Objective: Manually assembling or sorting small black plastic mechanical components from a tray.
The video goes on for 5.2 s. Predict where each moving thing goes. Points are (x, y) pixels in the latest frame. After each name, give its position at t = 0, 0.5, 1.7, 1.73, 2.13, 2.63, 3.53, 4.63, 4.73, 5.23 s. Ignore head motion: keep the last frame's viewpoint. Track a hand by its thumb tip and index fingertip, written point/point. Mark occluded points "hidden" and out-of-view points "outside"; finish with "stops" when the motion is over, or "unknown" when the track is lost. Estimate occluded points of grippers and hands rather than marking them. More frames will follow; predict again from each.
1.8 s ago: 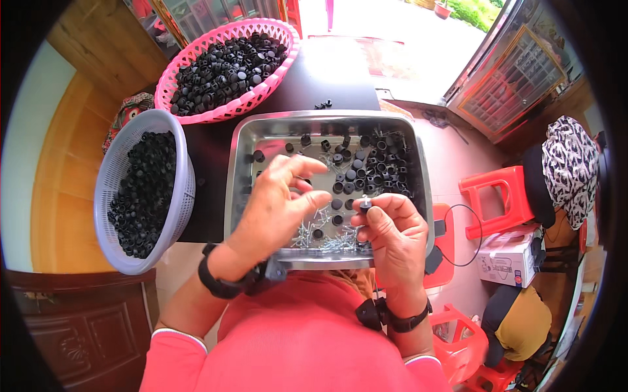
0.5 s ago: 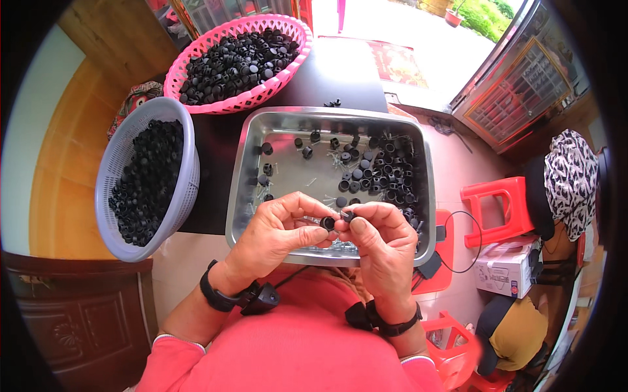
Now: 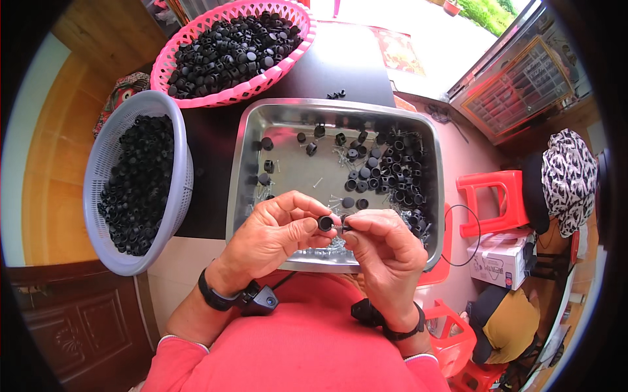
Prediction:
small black plastic insert with metal pin: (346, 228) (335, 223) (335, 233) (334, 233) (334, 227) (334, 227) (330, 222) (319, 134) hidden hidden
round black plastic cap: (325, 223) (326, 221) (327, 232) (327, 232) (328, 228) (327, 226) (324, 223) (311, 135) hidden hidden
left hand: (313, 220)/(322, 211) (313, 218)/(323, 209) (324, 238)/(325, 213) (324, 238)/(325, 212) (323, 234)/(321, 208) (325, 234)/(320, 207) (322, 227)/(315, 209) (321, 242)/(321, 214) (316, 240)/(315, 214) (310, 239)/(311, 220)
right hand: (347, 236)/(355, 221) (341, 229)/(343, 216) (340, 234)/(341, 227) (340, 235)/(341, 226) (344, 226)/(345, 222) (343, 225)/(339, 220) (341, 221)/(340, 219) (334, 124)/(326, 118) (321, 69)/(307, 64) (375, 237)/(380, 225)

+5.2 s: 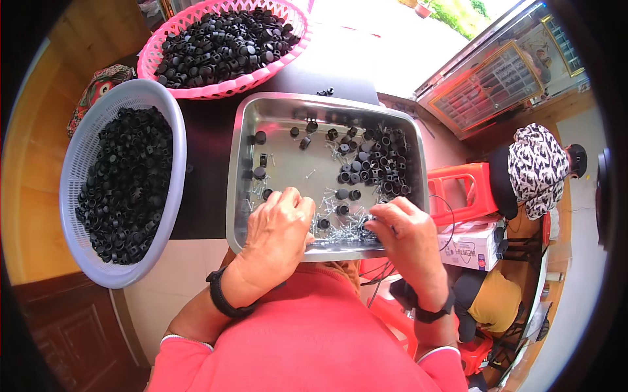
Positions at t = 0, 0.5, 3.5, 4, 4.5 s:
left hand: (307, 232)/(307, 213) (300, 213)/(300, 210) unknown
right hand: (371, 225)/(375, 213) (359, 218)/(363, 213) unknown

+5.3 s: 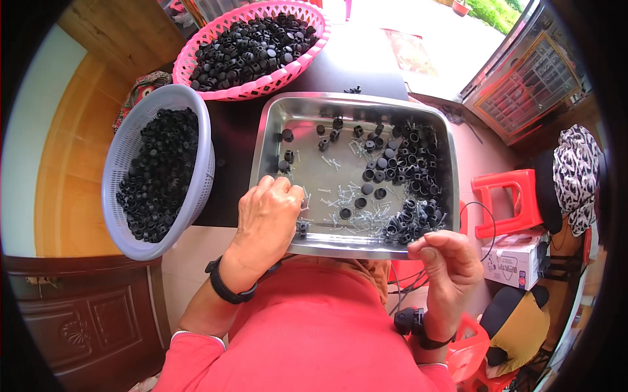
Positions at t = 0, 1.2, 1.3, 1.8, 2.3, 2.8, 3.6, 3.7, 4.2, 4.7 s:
small black plastic insert: hidden (352, 232) (352, 231) (352, 234) (349, 226) (362, 228) (380, 225) stops
thin metal pin: hidden (357, 228) (357, 228) (354, 230) (352, 224) hidden hidden hidden (392, 215) hidden
left hand: (294, 210)/(297, 200) (351, 241)/(350, 222) (351, 241)/(350, 223) (349, 242)/(348, 226) (347, 235)/(342, 219) (357, 235)/(358, 225) (374, 223)/(377, 223) (376, 224)/(380, 221) (383, 226)/(386, 217) (372, 216)/(382, 215)
right hand: (423, 251)/(429, 237) (359, 228)/(361, 217) (359, 228)/(361, 217) (360, 228)/(359, 220) (364, 234)/(366, 218) (366, 238)/(371, 221) (385, 236)/(397, 221) (386, 235)/(398, 220) (388, 233)/(397, 219) (385, 232)/(394, 216)

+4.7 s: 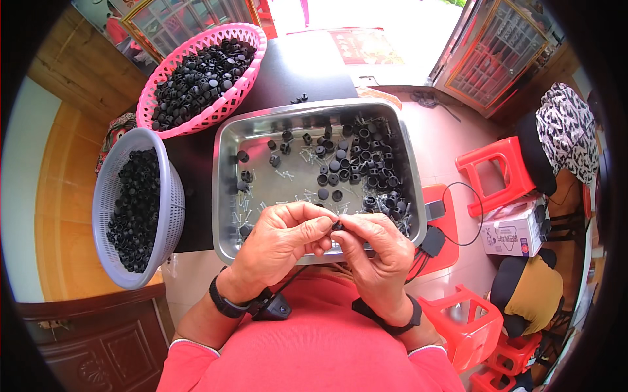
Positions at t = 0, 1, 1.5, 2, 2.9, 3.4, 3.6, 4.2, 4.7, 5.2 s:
small black plastic insert: (337, 226) (331, 229) (328, 230) (315, 219) (302, 220) (303, 223) (303, 225) (305, 228) stops
round black plastic cap: hidden hidden (297, 220) (295, 220) (297, 220) (300, 223) (301, 225) (302, 228) stops
left hand: (322, 221)/(334, 218) (306, 205)/(311, 194) (284, 220)/(302, 208) (280, 214)/(299, 206) (282, 212)/(302, 210) (290, 219)/(307, 213) (296, 230)/(309, 215) (301, 238)/(305, 219) (303, 238)/(304, 221) (307, 238)/(305, 221)

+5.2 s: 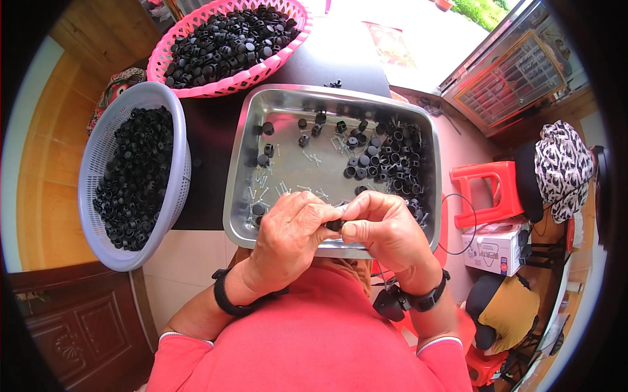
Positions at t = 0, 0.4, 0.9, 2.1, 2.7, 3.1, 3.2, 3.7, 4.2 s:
round black plastic cap: (334, 225) (337, 232) (338, 239) hidden hidden hidden hidden hidden hidden
small black plastic insert: hidden hidden hidden hidden hidden (345, 222) (344, 223) (342, 228) (358, 229)
left hand: (334, 231)/(339, 213) (336, 236)/(341, 221) (340, 242)/(341, 227) (300, 222)/(303, 217) (301, 219)/(301, 218) (321, 222)/(322, 215) (323, 227)/(325, 218) (326, 231)/(331, 223) (342, 224)/(343, 213)
right hand: (344, 229)/(345, 215) (345, 234)/(350, 222) (346, 242)/(352, 221) (367, 194)/(360, 175) (354, 203)/(355, 192) (347, 231)/(349, 216) (344, 234)/(346, 218) (345, 235)/(343, 220) (366, 233)/(367, 222)

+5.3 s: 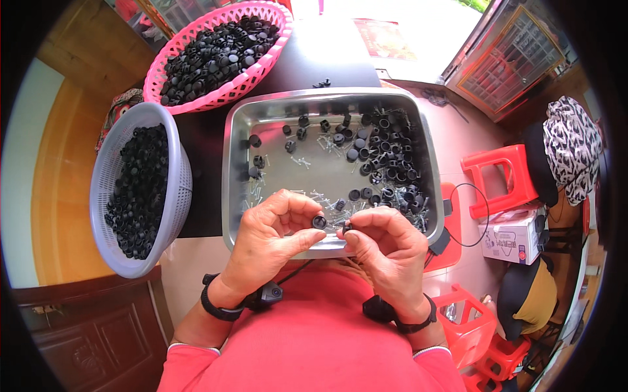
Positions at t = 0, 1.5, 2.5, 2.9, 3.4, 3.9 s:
small black plastic insert: (347, 228) (314, 216) (315, 227) stops
thin metal pin: (337, 228) (307, 217) hidden hidden (313, 225) hidden
round black plastic cap: (319, 222) (305, 217) (308, 225) stops
left hand: (320, 233)/(319, 211) (295, 219)/(299, 206) (306, 235)/(302, 209) (307, 235)/(306, 215) (305, 233)/(304, 205) (308, 235)/(307, 207)
right hand: (347, 238)/(351, 223) (320, 222)/(320, 210) (322, 237)/(319, 224) stops

